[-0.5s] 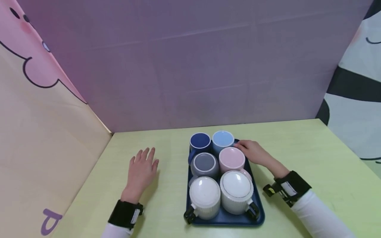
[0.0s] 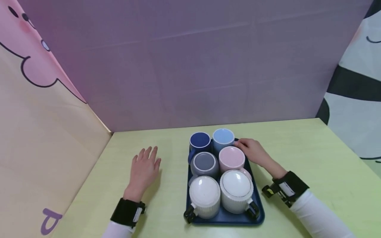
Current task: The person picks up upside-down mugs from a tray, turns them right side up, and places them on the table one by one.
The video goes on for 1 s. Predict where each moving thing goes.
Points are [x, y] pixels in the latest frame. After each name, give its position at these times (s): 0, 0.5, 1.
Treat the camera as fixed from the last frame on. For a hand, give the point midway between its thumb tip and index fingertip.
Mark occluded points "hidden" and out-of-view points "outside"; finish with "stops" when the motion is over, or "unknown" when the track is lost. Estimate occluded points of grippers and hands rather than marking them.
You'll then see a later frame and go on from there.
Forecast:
light blue mug: [223, 140] [225, 138] [230, 134]
left hand: [159, 154] [165, 150] [171, 141]
right hand: [236, 146] [238, 143] [243, 136]

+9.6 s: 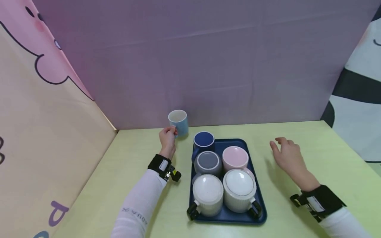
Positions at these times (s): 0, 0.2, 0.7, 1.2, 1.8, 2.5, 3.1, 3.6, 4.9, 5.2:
left hand: [176, 127] [176, 128] [175, 129] [175, 130] [174, 132] [174, 132] [170, 131] [172, 131] [195, 149] [196, 149]
right hand: [276, 140] [278, 141] [285, 142] [290, 144] [296, 144] [297, 145] [294, 144] [288, 142] [270, 140] [267, 139]

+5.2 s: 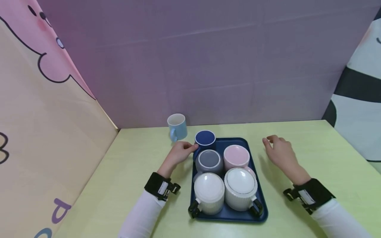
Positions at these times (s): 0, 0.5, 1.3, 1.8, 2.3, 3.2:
navy blue mug: [205, 142] [205, 142] [205, 142] [205, 141] [205, 141] [201, 130]
left hand: [197, 148] [200, 151] [200, 150] [200, 151] [199, 150] [195, 137]
right hand: [268, 139] [264, 137] [256, 137] [255, 137] [252, 135] [243, 130]

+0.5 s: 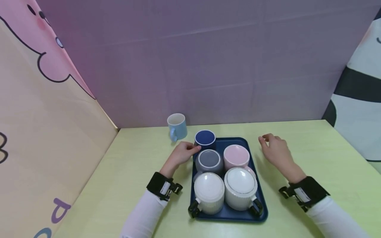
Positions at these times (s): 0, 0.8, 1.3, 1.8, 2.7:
navy blue mug: [205, 141] [205, 141] [205, 141] [205, 141] [201, 130]
left hand: [200, 150] [200, 150] [200, 151] [199, 150] [195, 137]
right hand: [263, 137] [256, 136] [255, 137] [252, 135] [243, 130]

